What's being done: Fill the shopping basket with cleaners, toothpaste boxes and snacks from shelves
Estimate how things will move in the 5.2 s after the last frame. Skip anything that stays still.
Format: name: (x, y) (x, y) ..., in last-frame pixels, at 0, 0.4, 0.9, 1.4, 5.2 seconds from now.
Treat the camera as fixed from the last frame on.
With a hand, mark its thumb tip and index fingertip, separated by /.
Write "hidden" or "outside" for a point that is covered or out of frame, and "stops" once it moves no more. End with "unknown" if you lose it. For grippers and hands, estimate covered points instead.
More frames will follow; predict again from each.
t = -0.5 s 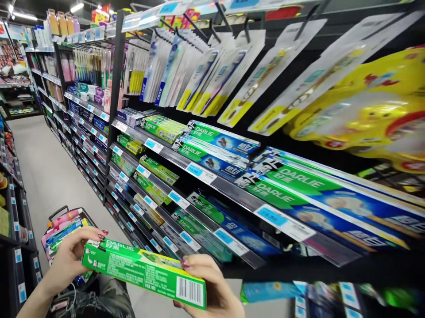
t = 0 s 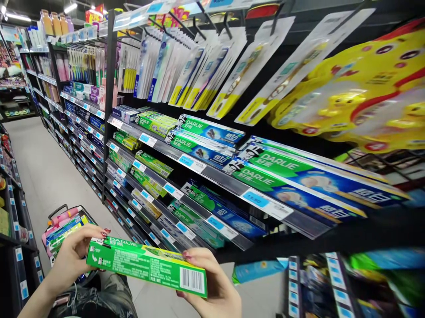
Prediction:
green and yellow Darlie toothpaste box: (146, 266) (148, 274) (146, 274) (136, 274) (118, 239)
left hand: (105, 259)/(103, 239) (107, 268)/(103, 242) (104, 269)/(103, 241) (102, 263)/(103, 236) (120, 247)/(118, 227)
right hand: (175, 277)/(184, 259) (178, 284)/(187, 265) (175, 284)/(184, 266) (153, 299)/(165, 270) (122, 268)/(116, 245)

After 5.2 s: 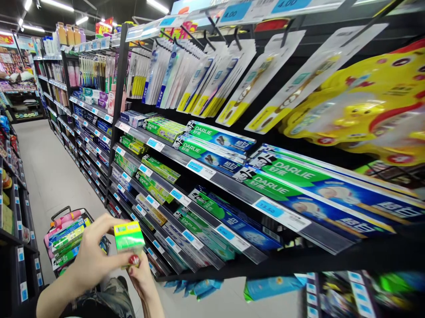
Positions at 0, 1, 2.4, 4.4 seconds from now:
green and yellow Darlie toothpaste box: (129, 240) (124, 251) (114, 241) (96, 297)
left hand: (131, 249)/(129, 228) (108, 215)/(128, 216) unknown
right hand: (130, 272)/(123, 249) (132, 266)/(117, 284) (131, 262)/(110, 275) (99, 292)/(100, 292)

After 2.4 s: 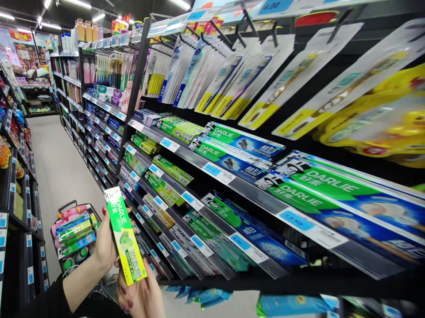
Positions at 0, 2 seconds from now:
green and yellow Darlie toothpaste box: (125, 236) (100, 289)
right hand: (143, 258)/(120, 268) (104, 284)/(104, 284)

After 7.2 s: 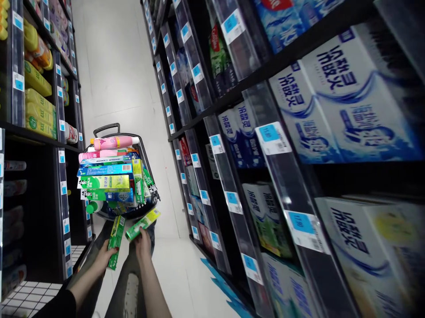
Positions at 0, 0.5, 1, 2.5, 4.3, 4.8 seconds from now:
green and yellow Darlie toothpaste box: (116, 241) (98, 247) (105, 250) (124, 218) (128, 218) (129, 218)
green and yellow Darlie toothpaste box: hidden (135, 208) (138, 208) (139, 210) (147, 207) (147, 207)
left hand: (116, 248)/(115, 242) (98, 253)/(98, 246) (106, 259)/(102, 247) (128, 223)/(121, 213) (127, 220)/(123, 216) (123, 215)/(124, 215)

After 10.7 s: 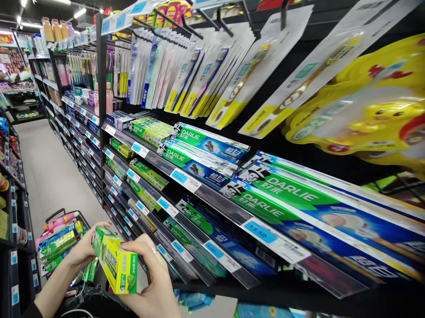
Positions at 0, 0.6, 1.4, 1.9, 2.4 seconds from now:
green and yellow Darlie toothpaste box: (114, 259) (132, 248) (129, 272) (106, 266) (104, 265)
left hand: (110, 258)/(108, 226) (100, 259)/(99, 224) (128, 281)/(125, 245) (128, 283)/(101, 236) (130, 283)/(109, 239)
right hand: (114, 281)/(121, 249) (160, 266)/(162, 238) unknown

